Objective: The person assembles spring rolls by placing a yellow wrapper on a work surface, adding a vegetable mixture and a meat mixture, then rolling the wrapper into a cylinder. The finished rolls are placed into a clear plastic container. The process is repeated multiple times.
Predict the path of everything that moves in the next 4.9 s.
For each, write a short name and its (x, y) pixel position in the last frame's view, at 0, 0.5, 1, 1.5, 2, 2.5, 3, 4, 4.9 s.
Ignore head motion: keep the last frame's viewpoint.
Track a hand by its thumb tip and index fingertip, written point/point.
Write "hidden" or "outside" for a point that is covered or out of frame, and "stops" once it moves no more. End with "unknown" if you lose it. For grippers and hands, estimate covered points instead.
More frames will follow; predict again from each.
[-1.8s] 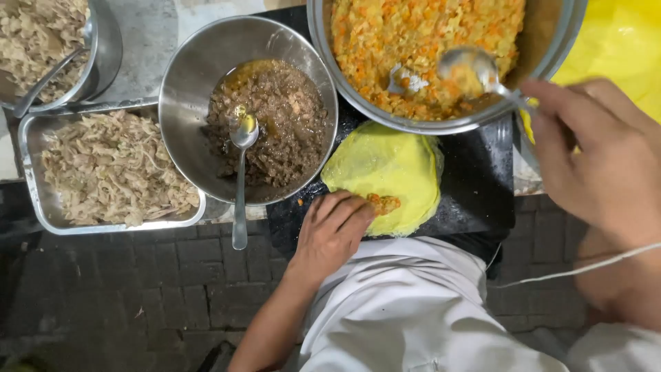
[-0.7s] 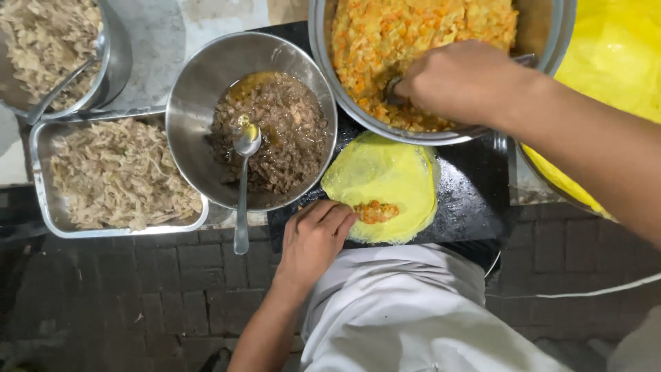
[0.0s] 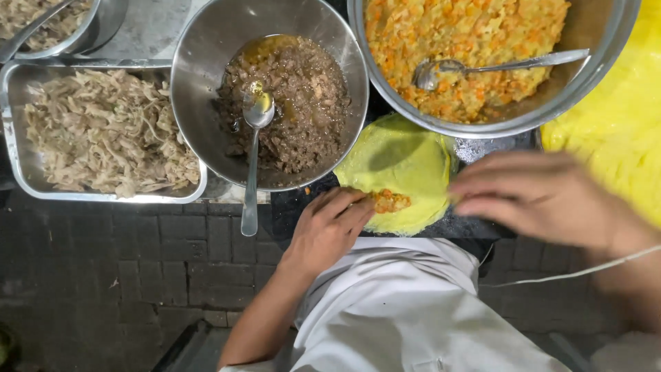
left hand: (372, 208)/(373, 203) (399, 211)/(397, 203) (373, 212)/(377, 201) (358, 217)/(371, 207) (358, 202)/(362, 199) (353, 202)/(358, 205) (343, 225)/(349, 217) (341, 217)/(339, 220) (354, 216)/(349, 215)
right hand: (467, 221)/(455, 200) (402, 214)/(401, 200) (415, 210)/(413, 201) (412, 214)/(404, 199) (432, 209)/(418, 201) (417, 208)/(421, 207) (413, 136)/(426, 128) (285, 125)/(281, 103) (345, 113)/(353, 112)

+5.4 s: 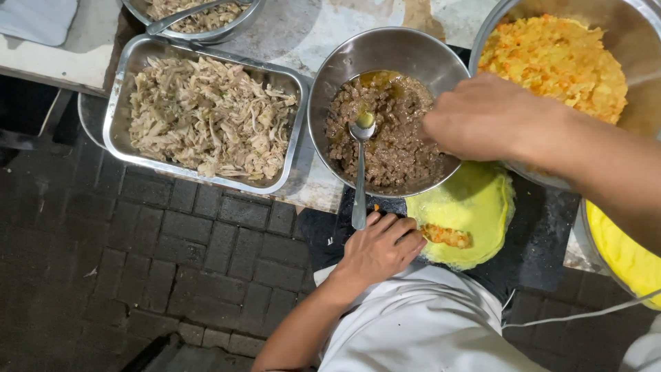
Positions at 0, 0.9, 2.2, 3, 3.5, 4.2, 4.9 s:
portion of brown minced meat: (440, 172) (449, 225) (465, 227) (453, 225) (460, 228) (458, 227) (467, 230)
left hand: (424, 240)/(418, 240) (452, 235)/(450, 215) (458, 224)/(466, 226) (443, 230)/(451, 220) (453, 238)/(462, 235) (453, 238)/(460, 233) (465, 248)/(475, 226)
right hand: (442, 143)/(461, 154) (458, 230)/(447, 215) (491, 234)/(484, 226) (488, 232)/(474, 221) (486, 243)/(478, 227) (481, 241)/(480, 229) (492, 240)/(485, 231)

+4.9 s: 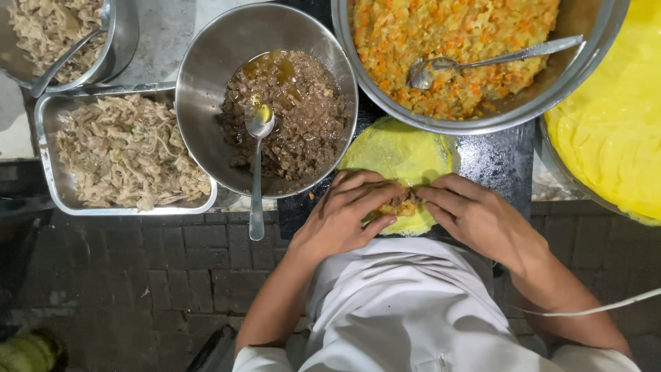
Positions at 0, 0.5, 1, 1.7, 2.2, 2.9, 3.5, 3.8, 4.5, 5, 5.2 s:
yellow spring roll wrapper: (398, 174) (398, 174) (398, 174) (396, 172) (398, 165) (402, 163) (398, 163) (399, 165) (391, 159) stops
portion of brown minced meat: (405, 195) (388, 197) (388, 197) (388, 197) hidden hidden hidden hidden hidden hidden hidden
left hand: (396, 219)/(401, 193) (360, 208)/(366, 193) (371, 239)/(371, 221) (396, 235)/(387, 222) (390, 192)/(394, 185) (383, 173)/(379, 162) (367, 203)/(362, 186) (351, 200)/(351, 192) (384, 202)/(387, 196) (381, 198)/(395, 182) (379, 177)/(388, 151)
right hand: (426, 203)/(417, 195) (474, 184)/(447, 182) (347, 159)/(339, 152) (402, 224)/(403, 221) (408, 190)/(408, 183) (395, 200)/(385, 187) (438, 199)/(436, 185) (459, 195)/(452, 185) (394, 209)/(391, 187) (398, 197)/(389, 170) (400, 172)/(400, 146)

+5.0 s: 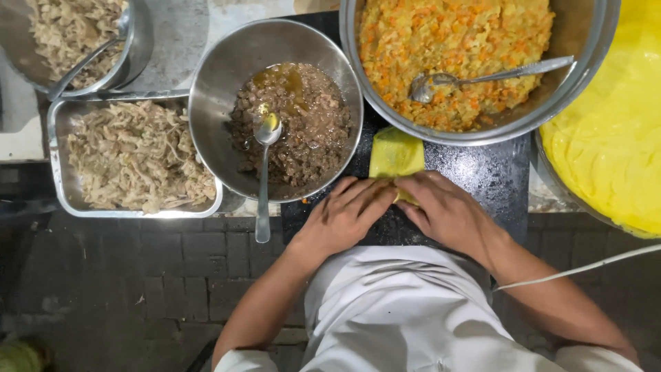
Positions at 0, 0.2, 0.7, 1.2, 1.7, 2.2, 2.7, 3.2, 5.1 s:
yellow spring roll wrapper: (397, 167) (396, 167) (399, 163) (401, 157) (408, 154) (409, 185) (410, 179) (423, 206) outside
left hand: (385, 205)/(398, 190) (383, 185)/(392, 160) (393, 192)/(393, 171) (394, 176)/(388, 159) (391, 170)/(391, 144) (392, 193)/(389, 170) (399, 192)/(401, 170) (401, 221)/(400, 185) unknown
right hand: (401, 205)/(392, 179) (402, 181)/(403, 157) (406, 191)/(410, 171) (419, 161)/(419, 146) (420, 166)/(418, 142) (429, 178)/(423, 159) (418, 190)/(411, 169) (428, 210)/(414, 187) outside

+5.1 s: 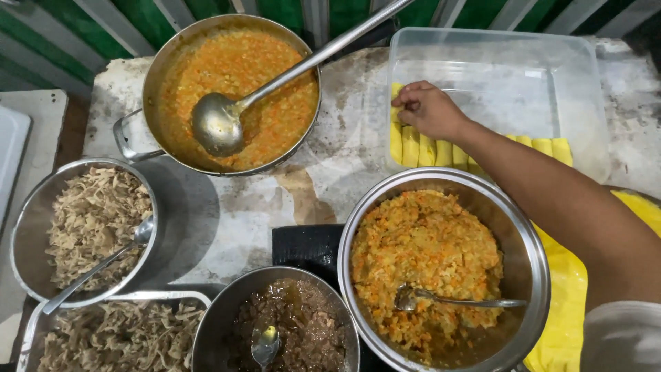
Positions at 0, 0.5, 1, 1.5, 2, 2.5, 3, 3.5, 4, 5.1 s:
right hand: (401, 115)/(395, 102) (397, 118)/(401, 110) (520, 148)/(512, 134) (638, 305)/(627, 288) (610, 282)/(604, 278) (620, 366)/(616, 352) outside outside outside outside

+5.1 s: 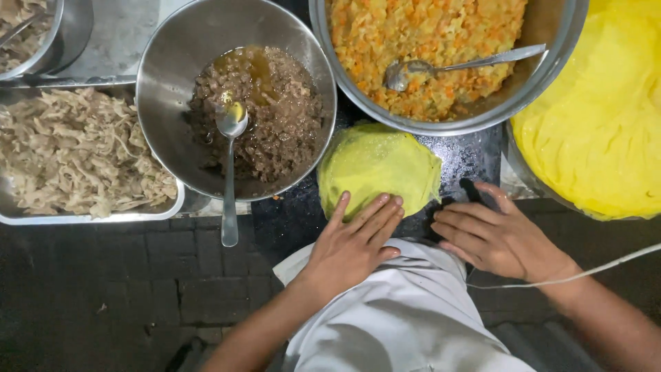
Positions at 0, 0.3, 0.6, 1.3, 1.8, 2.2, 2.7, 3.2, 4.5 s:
metal spoon for vegetable filling: (463, 66) (463, 66) (457, 68) (445, 80) (439, 99) (459, 115) (415, 205) (416, 203) (454, 89)
portion of orange vegetable filling: hidden hidden hidden hidden (384, 97) (410, 108) (380, 194) (384, 186) (370, 200)
left hand: (396, 255)/(401, 211) (404, 272)/(413, 239) (386, 271)/(386, 240) (338, 216)/(330, 197) (336, 214)/(328, 195) (337, 217)/(328, 196) (376, 220)/(382, 204) (379, 211)/(384, 195) (362, 209)/(363, 196)
right hand: (440, 241)/(431, 223) (477, 176)/(477, 170) (466, 75)/(475, 63) (478, 81)/(432, 62) (443, 104)/(434, 101) (488, 127)/(464, 124) (439, 212)/(420, 204) (430, 215)/(419, 210) (384, 211)/(377, 198)

